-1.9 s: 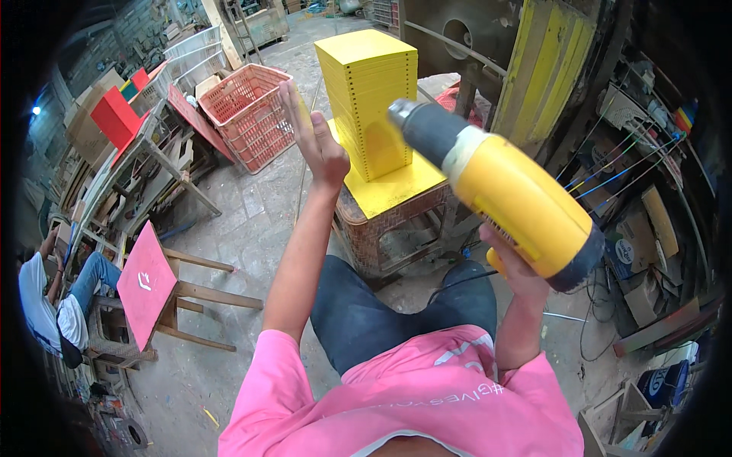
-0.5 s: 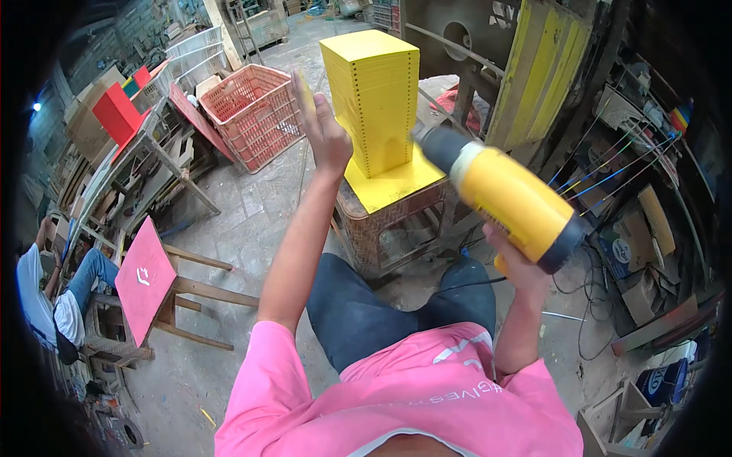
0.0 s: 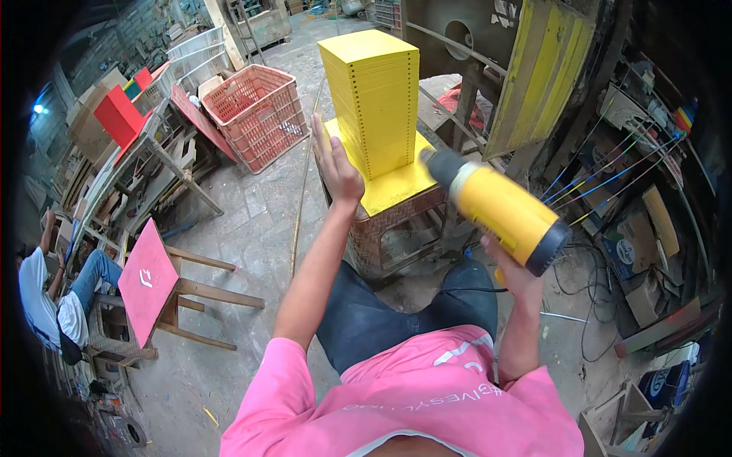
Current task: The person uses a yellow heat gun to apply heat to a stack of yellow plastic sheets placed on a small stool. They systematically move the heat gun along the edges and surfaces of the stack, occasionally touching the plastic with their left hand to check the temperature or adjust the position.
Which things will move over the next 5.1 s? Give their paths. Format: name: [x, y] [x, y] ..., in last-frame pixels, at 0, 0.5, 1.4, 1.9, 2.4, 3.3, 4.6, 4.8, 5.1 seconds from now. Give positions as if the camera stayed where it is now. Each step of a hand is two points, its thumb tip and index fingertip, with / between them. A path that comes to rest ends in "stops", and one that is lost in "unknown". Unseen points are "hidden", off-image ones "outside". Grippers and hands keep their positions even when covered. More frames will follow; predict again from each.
yellow heat gun: [499, 208] [503, 220] [501, 236] [520, 221] [519, 242] [525, 237] [463, 255] [498, 227] [537, 206]
left hand: [332, 139]/[319, 115] [334, 147]/[324, 127] [307, 148]/[303, 131] [296, 144]/[291, 124] [293, 139]/[292, 121] [347, 142]/[305, 111] [315, 182]/[295, 163] [308, 170]/[289, 146] [308, 131]/[293, 103]
right hand: [482, 244]/[499, 218] [491, 256]/[508, 230] [495, 268]/[510, 235] [500, 260]/[517, 231] [507, 275]/[528, 241] [503, 266]/[523, 244] [482, 274]/[492, 258] [492, 254]/[504, 237] [505, 235]/[521, 217]

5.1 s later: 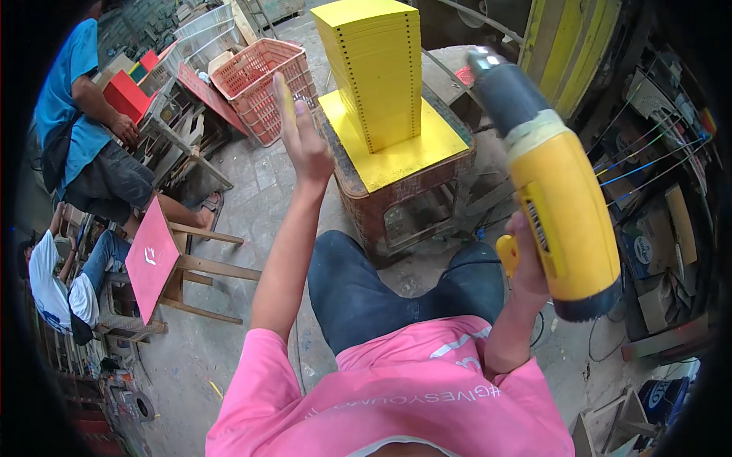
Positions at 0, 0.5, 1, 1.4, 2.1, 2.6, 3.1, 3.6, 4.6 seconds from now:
yellow heat gun: [552, 192] [609, 204] [603, 202] [518, 244] [533, 244] [498, 239] [487, 234] [537, 225] [509, 199]
left hand: [295, 103]/[282, 75] [291, 82]/[283, 60] [275, 67]/[272, 45] [291, 65]/[280, 43] [328, 105]/[294, 80] [319, 106]/[296, 87] [315, 110]/[297, 94] [303, 98]/[289, 82] [141, 174]/[158, 174]
right hand: [514, 222]/[534, 202] [567, 217]/[583, 200] [565, 226]/[581, 207] [523, 271]/[555, 248] [524, 276]/[551, 249] [492, 263]/[515, 236] [480, 271]/[496, 246] [508, 257]/[542, 232] [531, 364]/[524, 237]

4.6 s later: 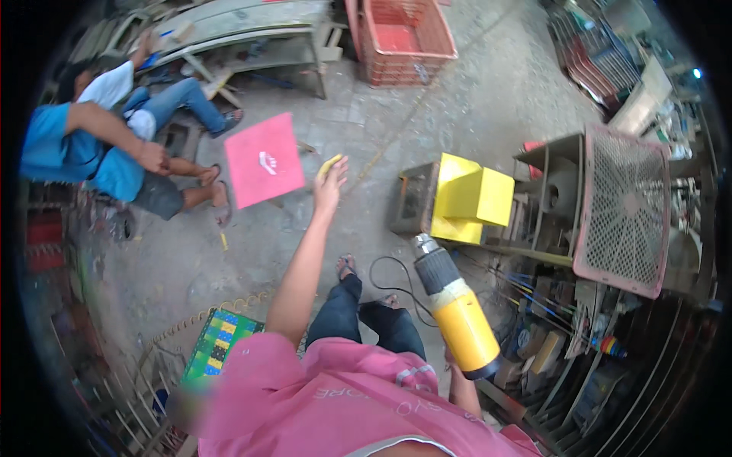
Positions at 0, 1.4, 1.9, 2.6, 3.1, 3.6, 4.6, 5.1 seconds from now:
yellow heat gun: [457, 313] [450, 195] [405, 181] [408, 121] [437, 101] [464, 105] [436, 99] [461, 86]
left hand: [339, 162]/[342, 156] [334, 160]/[333, 164] [332, 82]/[329, 86] [444, 49]/[441, 55] [503, 98]/[497, 102] [486, 112]/[484, 117] [465, 114]/[458, 123] [465, 112]/[459, 120]
right hand: [444, 331]/[454, 319] [437, 215]/[444, 200] [382, 186]/[396, 180] [392, 111]/[399, 123] [429, 90]/[429, 104] [457, 93]/[453, 105] [438, 94]/[436, 95] [457, 97]/[458, 94]

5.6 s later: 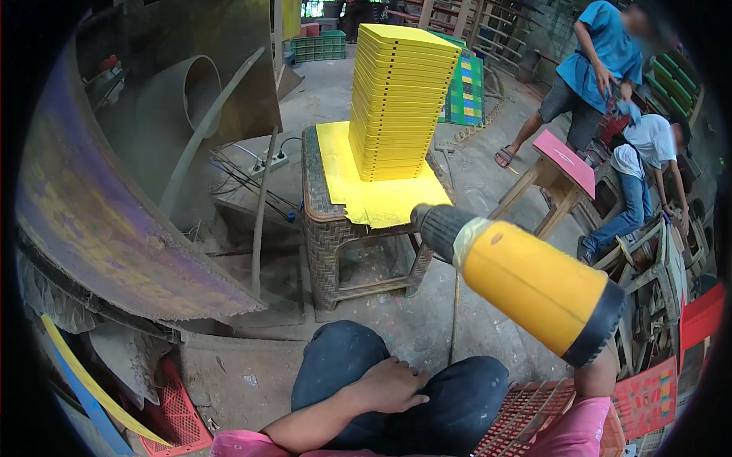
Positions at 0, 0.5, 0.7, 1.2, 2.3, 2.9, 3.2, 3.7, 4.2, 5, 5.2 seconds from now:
yellow heat gun: [522, 278] [563, 184] [584, 160] [504, 237] [525, 239] [566, 192] [535, 219] [598, 151] [536, 218] [533, 233] [524, 230]
left hand: [425, 398]/[421, 380] [429, 402]/[424, 385] [426, 402]/[423, 384] [424, 400]/[422, 380] [425, 402]/[421, 383] [424, 403]/[418, 385] [424, 402]/[419, 385] [421, 407]/[420, 388] [414, 423]/[423, 399] stops
right hand: [551, 274]/[565, 244] [559, 241]/[591, 207] [562, 222]/[604, 192] [530, 282]/[552, 225] [553, 276]/[558, 239] [560, 240]/[571, 208] [551, 258]/[560, 221] [572, 195]/[592, 172] [549, 252]/[563, 216] [569, 256]/[581, 236] [554, 261]/[566, 239]

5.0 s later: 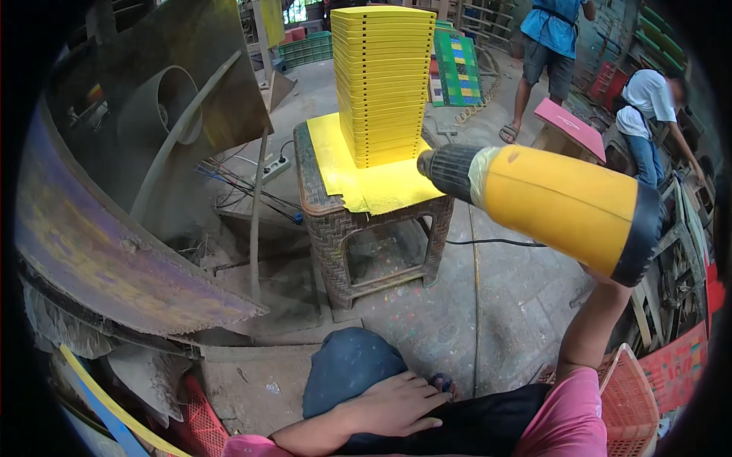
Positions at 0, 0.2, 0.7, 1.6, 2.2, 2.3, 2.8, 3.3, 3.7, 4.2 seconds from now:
yellow heat gun: [547, 201] [537, 200] [539, 191] [546, 160] [551, 165] [580, 152] [668, 144] [624, 162] [614, 188] [596, 189]
right hand: [589, 221]/[599, 198] [573, 229]/[583, 204] [562, 225]/[567, 199] [550, 201]/[560, 171] [550, 210]/[566, 178] [571, 199]/[589, 174] [640, 166]/[645, 149] [620, 211]/[631, 187] [615, 227]/[622, 197] [602, 226]/[606, 194]

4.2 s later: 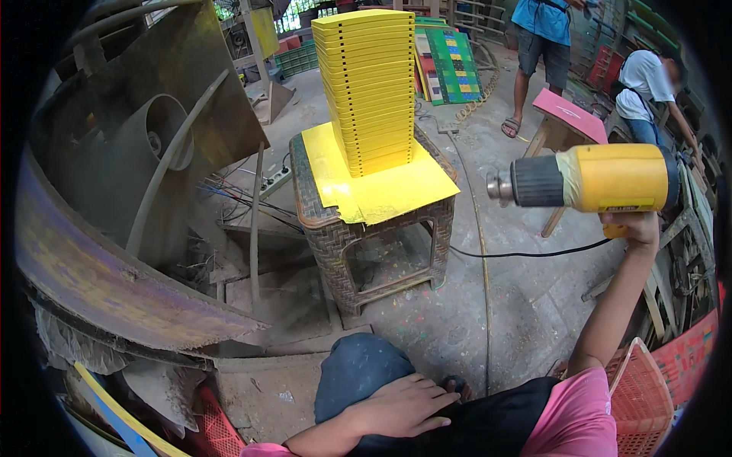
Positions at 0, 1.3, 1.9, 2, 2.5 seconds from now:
yellow heat gun: [597, 181] [586, 135] [586, 129] [583, 127] [550, 74]
left hand: [448, 422]/[457, 392] [464, 388]/[469, 373] [456, 414]/[452, 407] [474, 395]/[467, 401] [390, 291]/[399, 302]
right hand: [605, 219]/[607, 185] [584, 163]/[588, 154] [593, 146]/[592, 143] [595, 146]/[593, 146] [558, 80]/[560, 92]

